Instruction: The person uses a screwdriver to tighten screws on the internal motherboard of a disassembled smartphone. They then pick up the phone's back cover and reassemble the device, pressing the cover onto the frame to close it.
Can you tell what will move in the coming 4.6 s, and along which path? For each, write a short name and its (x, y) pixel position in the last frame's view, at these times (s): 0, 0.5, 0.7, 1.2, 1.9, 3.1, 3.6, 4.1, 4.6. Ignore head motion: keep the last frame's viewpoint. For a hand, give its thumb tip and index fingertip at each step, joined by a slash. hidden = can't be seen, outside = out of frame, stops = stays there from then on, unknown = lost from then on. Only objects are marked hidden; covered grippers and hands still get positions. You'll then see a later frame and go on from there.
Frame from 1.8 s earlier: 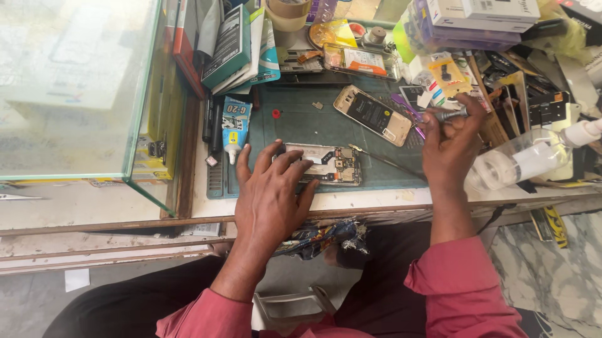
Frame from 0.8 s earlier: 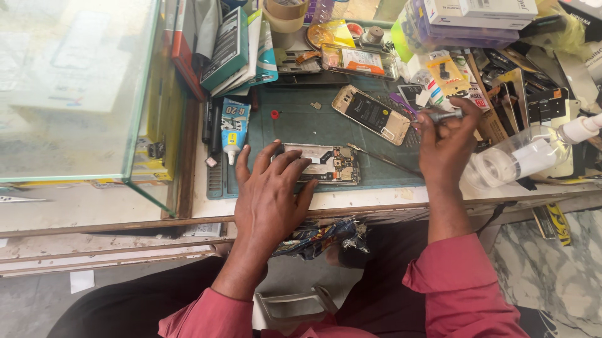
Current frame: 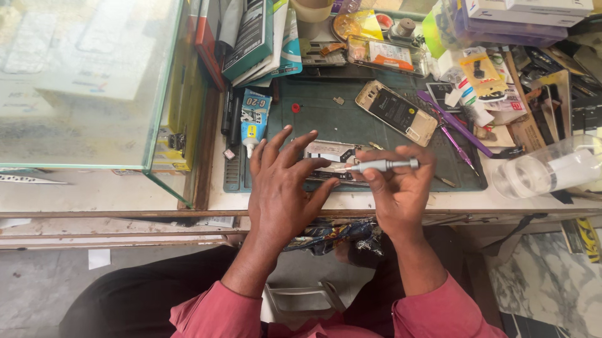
gray precision screwdriver: (378, 165) (378, 170) (380, 170) (376, 169) (395, 120) (386, 122) stops
left hand: (334, 182)/(323, 167) (331, 182)/(329, 177) (330, 182)/(328, 178) (328, 181)/(328, 179) (333, 183)/(326, 162) stops
right hand: (371, 170)/(400, 147) (366, 175)/(396, 155) (368, 175)/(396, 155) (364, 174)/(392, 152) (380, 126)/(409, 96) (367, 129)/(388, 93) (365, 133)/(381, 96) (366, 132)/(387, 92) (365, 129)/(389, 91)

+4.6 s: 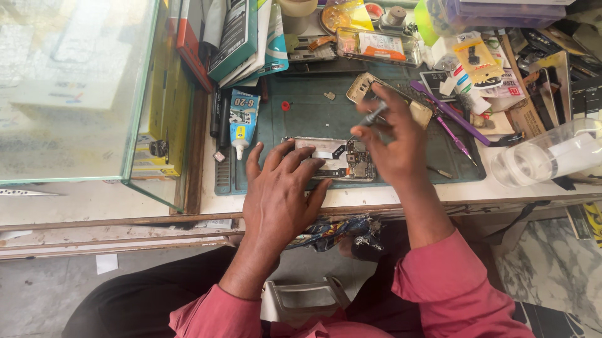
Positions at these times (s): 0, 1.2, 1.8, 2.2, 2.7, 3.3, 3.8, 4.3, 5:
gray precision screwdriver: (371, 118) (448, 147) (452, 163) (461, 168) stops
smartphone body: (332, 160) (332, 160) (332, 160) (332, 160) (331, 164) (336, 152) (336, 146) (336, 167) (326, 164)
left hand: (325, 181)/(318, 163) (325, 180)/(317, 162) (323, 182)/(316, 165) (324, 182)/(312, 167) (326, 183)/(305, 130) (327, 188)/(301, 130) (323, 184)/(300, 129) (341, 212)/(311, 140) (323, 131)/(319, 145)
right hand: (355, 126)/(377, 86) (433, 150)/(446, 117) (428, 157)/(437, 130) (381, 169)/(382, 149) (360, 177)/(377, 159) (378, 157)/(377, 135) (372, 149)/(379, 120) (376, 152)/(378, 128) (399, 109)/(407, 87)

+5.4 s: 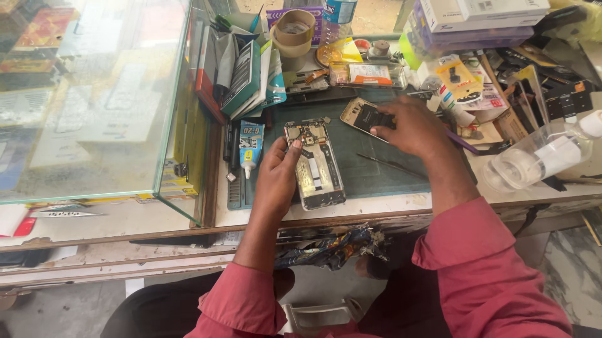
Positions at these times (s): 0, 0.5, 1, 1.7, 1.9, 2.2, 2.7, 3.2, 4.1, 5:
black phone battery: (375, 120) (373, 123) (378, 119) (339, 154) (328, 162) (325, 162) (322, 162) (325, 172) (325, 178) (324, 178)
left hand: (297, 142)/(305, 136) (303, 147)/(306, 139) (303, 149)/(305, 138) (302, 152)/(301, 133) (304, 152)/(301, 131) (306, 154)/(302, 131) (305, 154)/(298, 129) (314, 161)/(307, 134) stops
right hand: (373, 133)/(380, 109) (377, 136)/(381, 112) (382, 124)/(388, 104) (347, 154)/(347, 145) (335, 160)/(338, 153) (332, 159)/(342, 146) (337, 157)/(340, 142) (334, 158)/(332, 144) (331, 148)/(327, 149) (374, 131)/(374, 124)

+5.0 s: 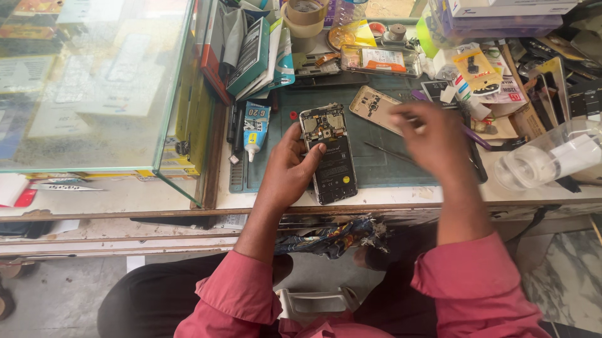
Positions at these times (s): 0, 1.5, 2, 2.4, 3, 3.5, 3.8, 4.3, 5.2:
smartphone body: (328, 154) (318, 160) (315, 165) (312, 163) (308, 156) (328, 132) (353, 132) (364, 137) (381, 122)
black phone battery: (332, 166) (320, 169) (318, 170) (316, 168) (313, 165) hidden hidden hidden hidden
gold phone back cover: (388, 114) (390, 115) (390, 116) (370, 128) (368, 146) (371, 141) (376, 139) (377, 140) (396, 128)
left hand: (323, 146)/(319, 123) (318, 149)/(312, 129) (308, 144)/(328, 143) (306, 142)/(320, 145) (281, 119)/(311, 138) (336, 113)/(302, 92) (361, 111)/(325, 80) (371, 117)/(334, 84) (398, 119)/(368, 82)
right hand: (387, 120)/(387, 113) (400, 136)/(412, 99) (406, 117)/(404, 104) (393, 133)/(383, 124) (393, 147)/(367, 139) (391, 153)/(361, 140) (389, 154)/(364, 140) (386, 156)/(367, 138) (391, 161)/(368, 131)

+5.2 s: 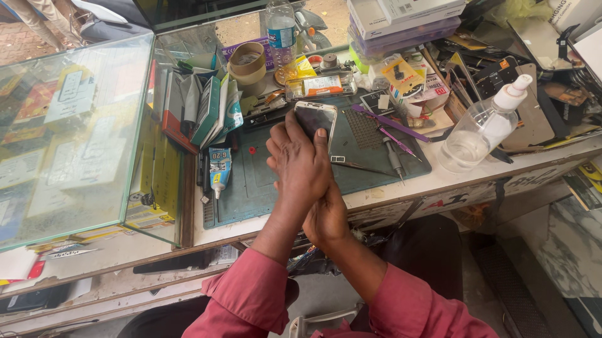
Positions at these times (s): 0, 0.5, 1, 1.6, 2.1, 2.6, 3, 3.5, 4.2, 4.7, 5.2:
smartphone body: (310, 141) (311, 144) (286, 145) (295, 163) (295, 174) (295, 177) (280, 177) (282, 171) (288, 164) (300, 181) (297, 182)
gold phone back cover: (314, 143) (314, 145) (286, 145) (295, 165) (295, 177) (296, 179) (280, 179) (282, 172) (289, 168) (301, 181) (298, 184)
left hand: (322, 135)/(290, 111) (320, 135)/(292, 116) (296, 138)/(303, 115) (265, 160)/(270, 152) (274, 180)/(274, 170) (275, 183)/(275, 175) (276, 181)/(274, 172) (272, 178)/(271, 171) (276, 172)/(272, 165) (296, 181)/(292, 179) (280, 185)/(288, 176)
right hand: (326, 171)/(305, 150) (326, 174)/(302, 156) (313, 169)/(307, 142) (317, 167)/(319, 151) (320, 177)/(318, 162) (324, 173)/(321, 167) (291, 177)/(296, 167) (294, 166)/(294, 161) (302, 169)/(302, 150) (298, 184)/(303, 170) (314, 186)/(314, 172)

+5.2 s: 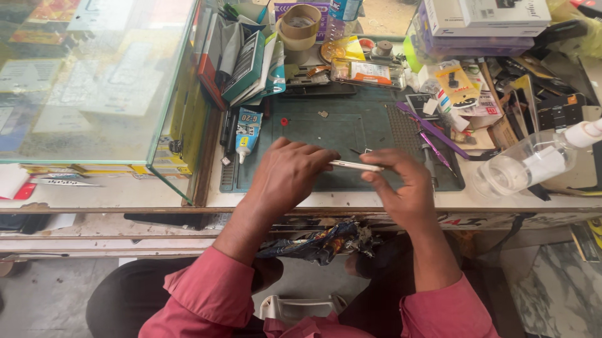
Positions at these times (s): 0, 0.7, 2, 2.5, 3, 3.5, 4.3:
smartphone body: (344, 165) (339, 166) (306, 167) (303, 169) (323, 159) (329, 158) (324, 155)
gold phone back cover: (345, 167) (339, 167) (306, 168) (303, 170) (323, 160) (329, 158) (324, 155)
left hand: (325, 164)/(335, 156) (325, 168)/(334, 160) (305, 174)/(305, 161) (304, 174)/(295, 173) (300, 164)/(296, 154) (294, 159)/(288, 155) (288, 150)/(287, 144)
right hand: (363, 174)/(367, 159) (344, 169)/(346, 158) (310, 171)/(316, 159) (307, 170)/(316, 162) (334, 165)/(332, 134) (354, 154)/(350, 136) (358, 145)/(354, 131)

